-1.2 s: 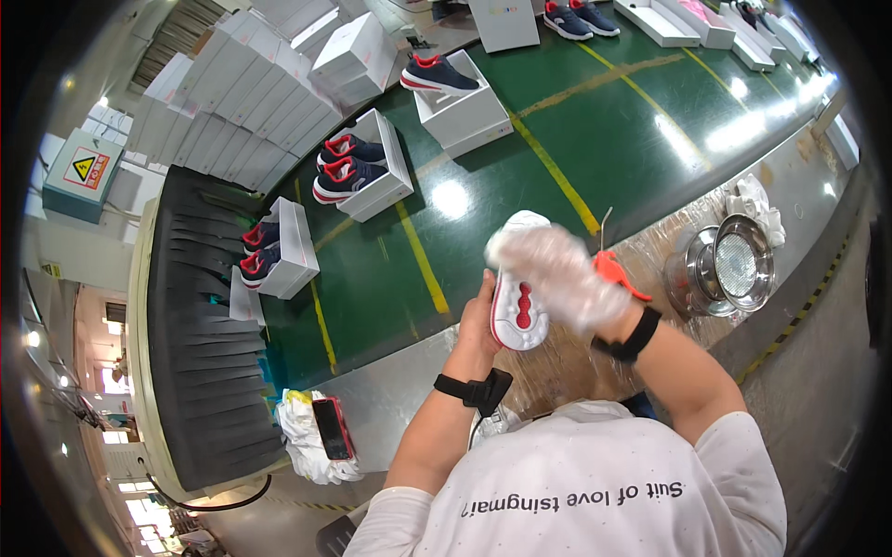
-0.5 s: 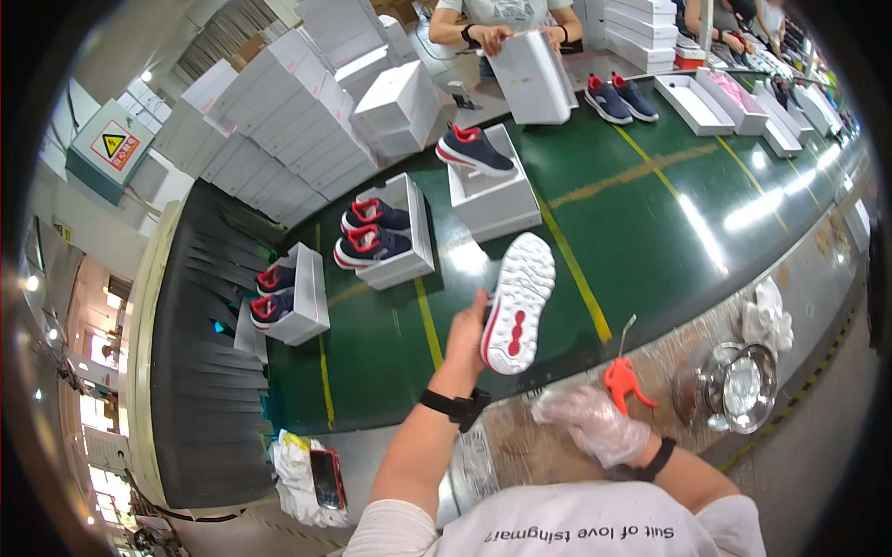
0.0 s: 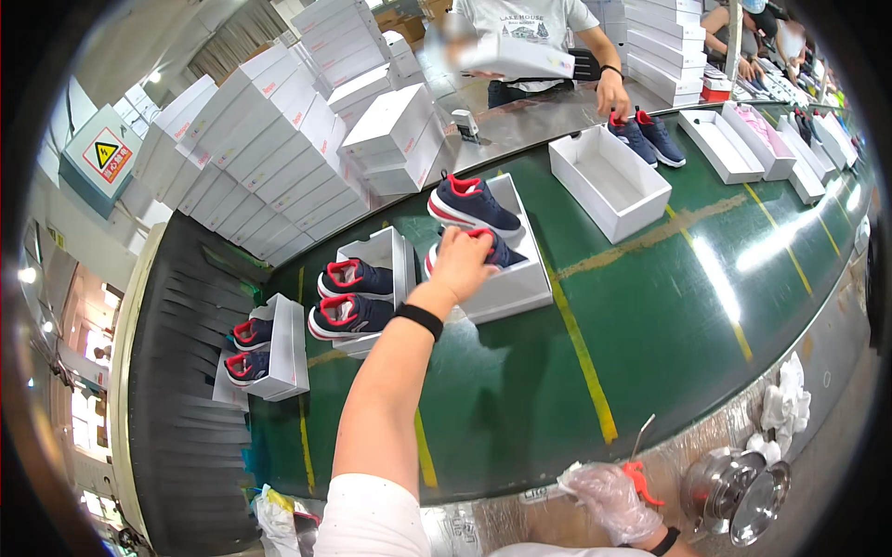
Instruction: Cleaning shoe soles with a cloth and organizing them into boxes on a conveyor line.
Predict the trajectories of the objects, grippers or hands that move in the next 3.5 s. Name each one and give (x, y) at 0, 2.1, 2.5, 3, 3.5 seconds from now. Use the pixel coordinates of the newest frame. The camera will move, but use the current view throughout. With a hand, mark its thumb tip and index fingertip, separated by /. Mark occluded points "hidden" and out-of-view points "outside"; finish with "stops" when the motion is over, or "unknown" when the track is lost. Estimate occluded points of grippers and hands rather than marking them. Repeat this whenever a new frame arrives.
small white cloth: (569, 479) (520, 500) outside outside (589, 508)
navy sneaker with red collar: (481, 255) (436, 303) stops
navy sneaker with red collar: (474, 206) (516, 541) (538, 517) (543, 504) (373, 247)
left hand: (493, 262)/(479, 240) (489, 514)/(509, 512) (505, 509)/(525, 505) (506, 471)/(531, 471) (390, 248)/(381, 237)
right hand: (585, 494)/(571, 484) (527, 531)/(519, 519) outside outside (604, 524)/(595, 511)

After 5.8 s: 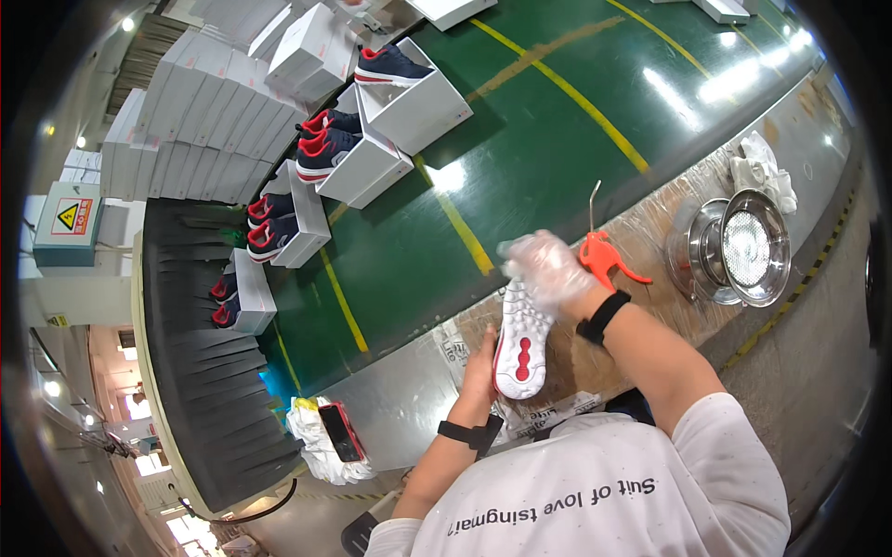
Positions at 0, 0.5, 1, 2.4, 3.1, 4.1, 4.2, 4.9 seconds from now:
small white cloth: (510, 256) (486, 296) (501, 284) (571, 277) (569, 246) (520, 339) (525, 312) (557, 280)
navy sneaker with red collar: (523, 338) (521, 343) (527, 340) (338, 104) (332, 136) stops
navy sneaker with red collar: (393, 65) (393, 65) (393, 65) (393, 65) (376, 103) (543, 321) (538, 335) (538, 323)
left hand: (488, 329)/(508, 334) (492, 325)/(514, 330) (498, 318)/(518, 328) (332, 126)/(314, 117) (360, 99)/(353, 96) (508, 325)/(526, 329) (510, 328)/(526, 333) (512, 319)/(531, 318)
right hand: (514, 311)/(501, 273) (514, 332)/(489, 303) (529, 306)/(513, 295) (598, 291)/(575, 278) (586, 240)/(573, 238) (546, 339)/(533, 332) (542, 329)/(530, 319) (565, 296)/(558, 282)

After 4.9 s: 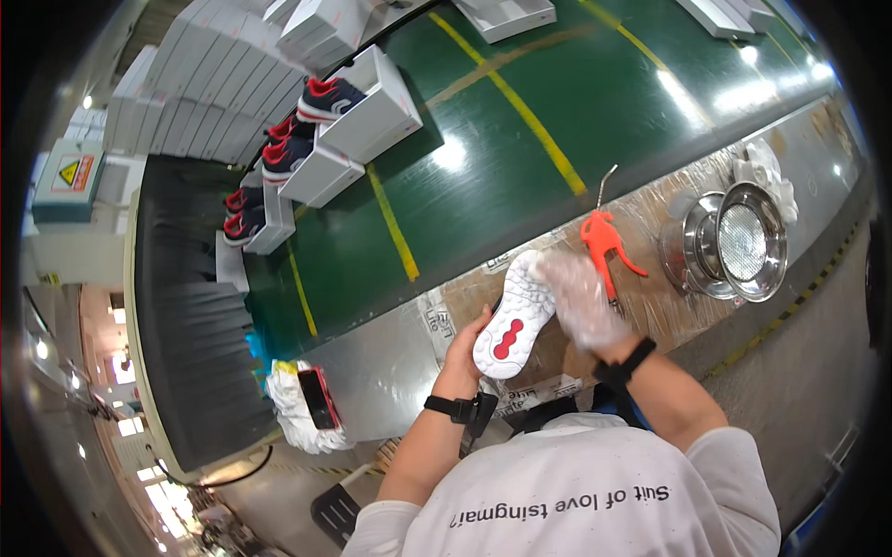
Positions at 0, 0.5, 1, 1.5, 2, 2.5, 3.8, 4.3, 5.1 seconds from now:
small white cloth: (538, 269) (449, 311) (535, 278) (539, 266) (534, 259) (523, 265) (500, 242) (493, 231) (451, 247)
navy sneaker with red collar: (516, 315) (516, 237) (352, 140) (341, 69) (393, 59) (393, 59) (359, 74) (355, 80) (255, 164)
white open shoebox: (371, 107) (371, 107) (371, 107) (371, 107) (368, 125) (374, 144) (354, 206) stops
left hand: (487, 306)/(508, 308) (471, 257)/(497, 253) (315, 147)/(307, 146) (327, 97)/(328, 81) (343, 128)/(345, 126) (354, 117)/(350, 126) (377, 86)/(354, 77) (348, 98)/(341, 107) (276, 171)/(290, 171)
right hand: (545, 287)/(538, 271) (499, 343)/(462, 318) (562, 293)/(540, 282) (545, 279)/(537, 271) (547, 275)/(529, 266) (541, 278)/(524, 264) (518, 263)/(503, 240) (492, 260)/(484, 239) (459, 254)/(452, 251)

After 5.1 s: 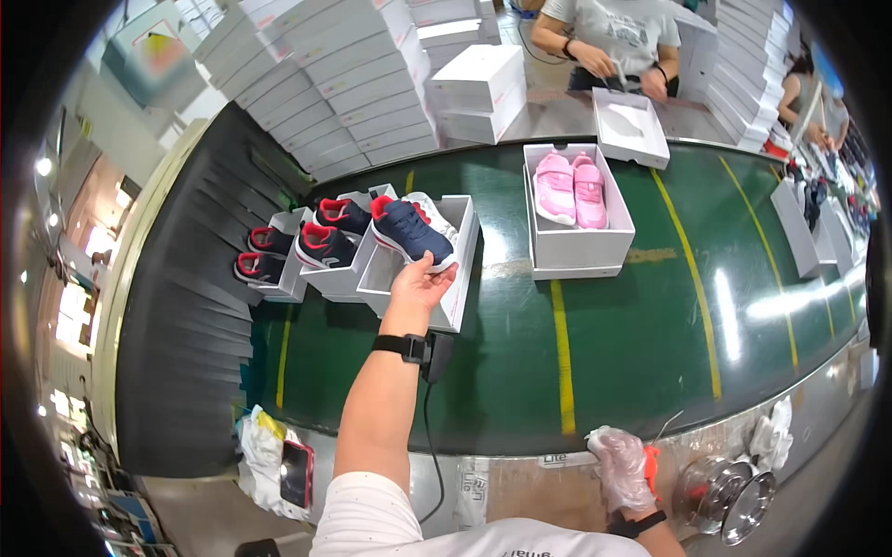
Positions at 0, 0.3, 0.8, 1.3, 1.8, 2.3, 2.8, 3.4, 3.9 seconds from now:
navy sneaker with red collar: (411, 233) (385, 233) (385, 233) (384, 228) (354, 251) stops
white open shoebox: (425, 272) (425, 272) (416, 267) (376, 255) stops
pink sneaker: (588, 192) (588, 192) (588, 192) (588, 192) (588, 192) (588, 192) (588, 192) (524, 223) (510, 213)
white open shoebox: (577, 213) (577, 213) (577, 213) (577, 213) (577, 213) (577, 213) (517, 230) (491, 233) (491, 233)
left hand: (424, 249)/(435, 255) (399, 272)/(405, 280) (429, 293)/(416, 287) (378, 217)/(353, 195) (391, 265)/(374, 239) (509, 210)/(502, 189) (532, 271)/(513, 262) (534, 222)/(518, 185) (513, 219)/(503, 185)

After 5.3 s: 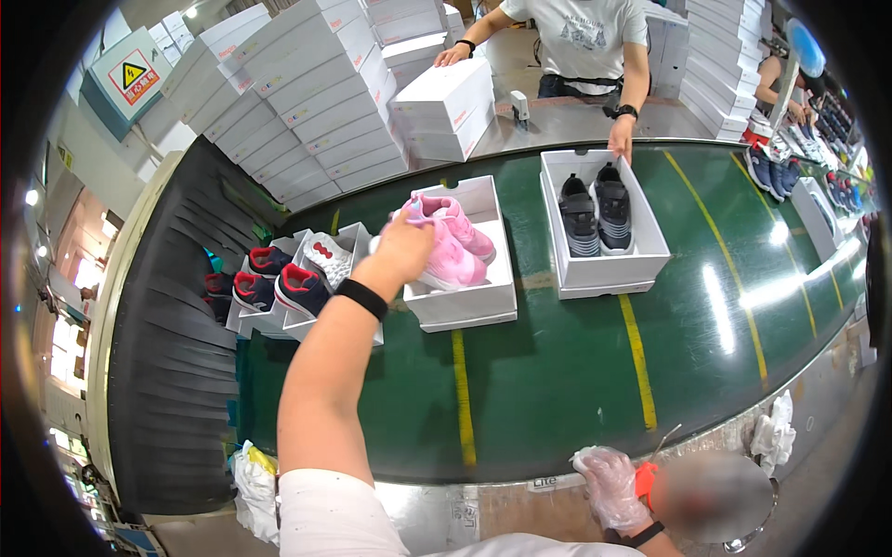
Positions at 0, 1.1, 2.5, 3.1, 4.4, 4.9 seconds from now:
small white cloth: (581, 460) (571, 529) (580, 475) (644, 437) (598, 484) (597, 475)
pink sneaker: (443, 258) (562, 473) (357, 294) stops
pink sneaker: (460, 227) (460, 227) (425, 237) (502, 329) (384, 214) (362, 260)
left hand: (418, 268)/(422, 241) (515, 455)/(550, 448) (401, 238)/(399, 232) (454, 321)/(485, 312) (375, 236)/(372, 223) (543, 223)/(554, 191)
right hand: (590, 471)/(586, 463) outside/(588, 531) (585, 492)/(580, 475) (640, 463)/(642, 450) (608, 498)/(600, 489) (604, 495)/(599, 481)

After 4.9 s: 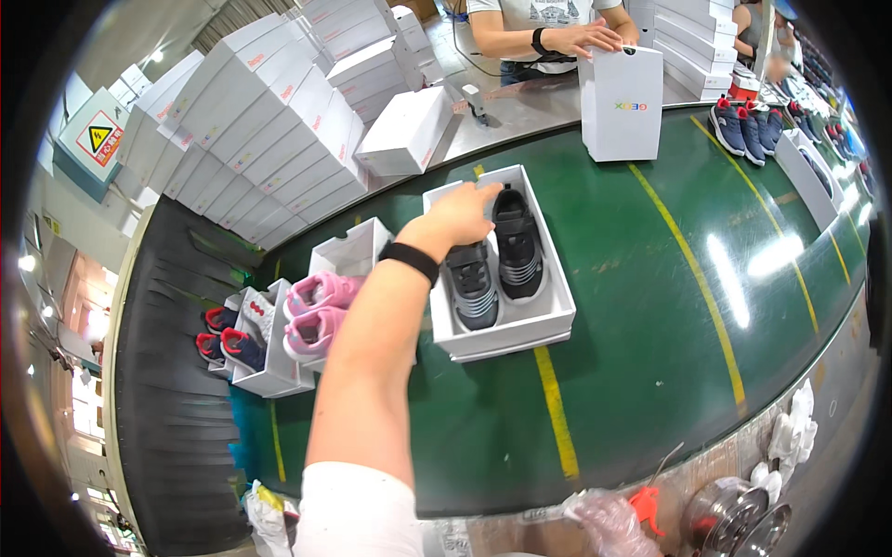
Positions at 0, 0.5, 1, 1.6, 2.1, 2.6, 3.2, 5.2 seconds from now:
small white cloth: (574, 504) (572, 508) (569, 508) (571, 505) (459, 536) outside (492, 540) outside
black sneaker with white sole: (471, 281) (471, 281) (467, 295) (460, 295) (516, 447) (503, 550) (425, 410) (398, 393)
black sneaker with white sole: (517, 244) (487, 223) (407, 234) (407, 234) (407, 234) (407, 234) (407, 234) (514, 448)
left hand: (479, 231)/(490, 191) (452, 221)/(453, 203) (451, 246)/(442, 244) (430, 303)/(423, 280) (450, 402)/(494, 406) (468, 498)/(511, 477) (383, 364)/(408, 362) (459, 456)/(501, 456)
right hand: (585, 525)/(576, 512) (589, 528)/(578, 512) (585, 523)/(577, 513) (588, 516)/(578, 508) (519, 552)/(487, 547) outside outside/(489, 556) outside

